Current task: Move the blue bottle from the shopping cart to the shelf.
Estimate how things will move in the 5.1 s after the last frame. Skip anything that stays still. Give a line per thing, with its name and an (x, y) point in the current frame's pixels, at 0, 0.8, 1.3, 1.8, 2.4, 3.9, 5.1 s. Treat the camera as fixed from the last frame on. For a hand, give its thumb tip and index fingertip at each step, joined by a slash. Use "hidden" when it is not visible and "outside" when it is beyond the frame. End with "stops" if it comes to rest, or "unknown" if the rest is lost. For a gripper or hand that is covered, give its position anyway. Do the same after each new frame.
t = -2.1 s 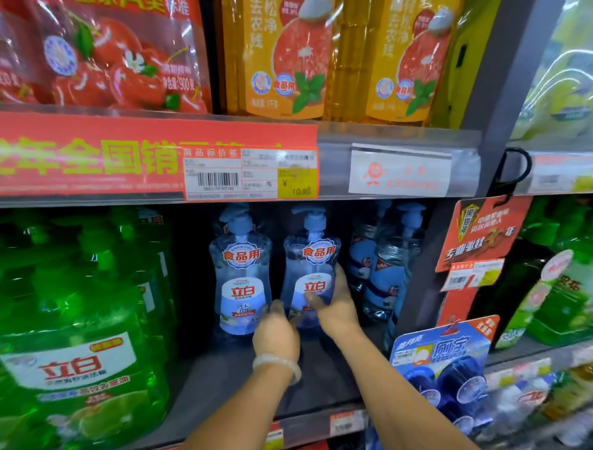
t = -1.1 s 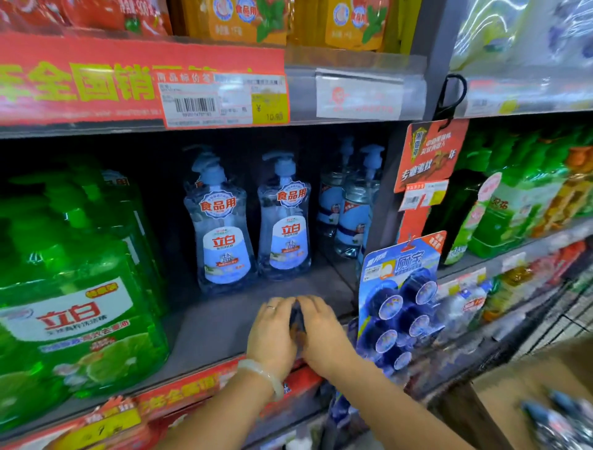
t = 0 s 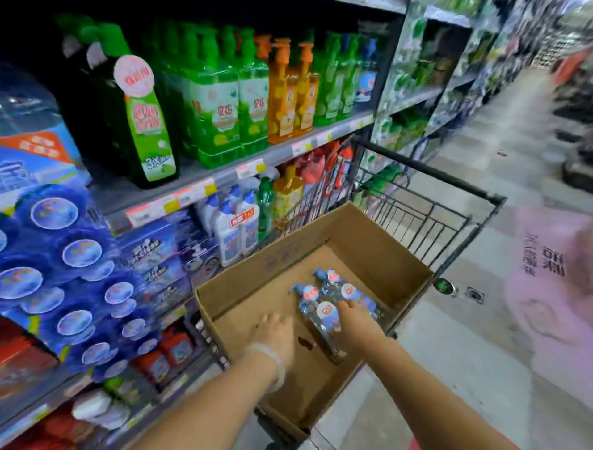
clear blue pump bottle of dish soap: (323, 318) (328, 321) (328, 323) (282, 293) outside outside outside
left hand: (287, 346)/(286, 321) (338, 332)/(319, 326) unknown
right hand: (331, 329)/(335, 304) (336, 322)/(338, 310) (333, 328)/(325, 312) (285, 311)/(283, 288) outside outside (226, 383)/(236, 340)

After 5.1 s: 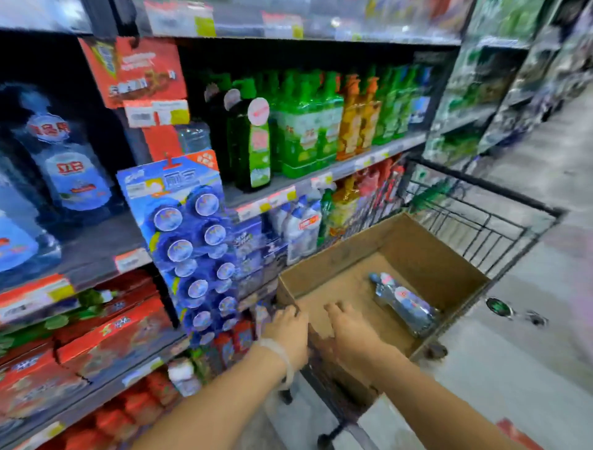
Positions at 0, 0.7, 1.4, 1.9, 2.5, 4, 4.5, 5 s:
clear blue pump bottle of dish soap: (408, 304) (408, 304) (404, 301) (400, 318) (382, 286) (49, 201) (80, 189) (90, 191)
left hand: (308, 346)/(300, 317) (393, 308)/(386, 290) unknown
right hand: (321, 334)/(324, 307) (412, 305)/(412, 286) (415, 287)/(410, 278) (409, 308)/(404, 301) (393, 284)/(387, 274) (54, 236)/(53, 184) (78, 216)/(94, 181) (85, 219)/(107, 185)

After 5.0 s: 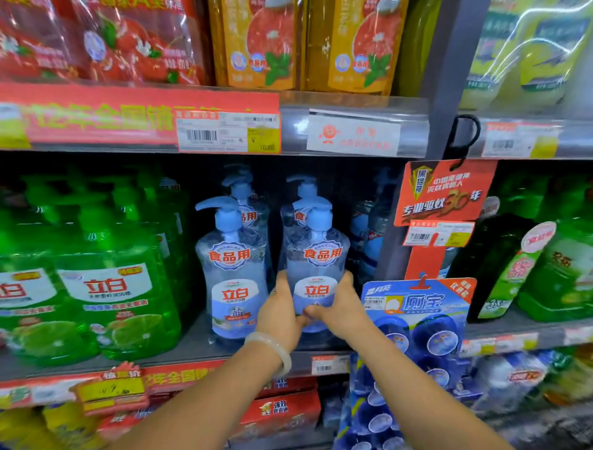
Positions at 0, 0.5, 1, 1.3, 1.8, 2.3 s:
clear blue pump bottle of dish soap: (234, 286) (234, 286) (237, 284) (242, 284) (245, 283) (247, 282)
left hand: (306, 312)/(286, 272) (307, 316)/(283, 270) (254, 317)/(215, 280) (254, 318)/(221, 281) (254, 318)/(223, 279) (245, 331)/(211, 308)
right hand: (306, 310)/(330, 276) (308, 310)/(334, 275) (283, 311)/(344, 263) (282, 305)/(346, 265) (286, 301)/(345, 266) (286, 328)/(326, 305)

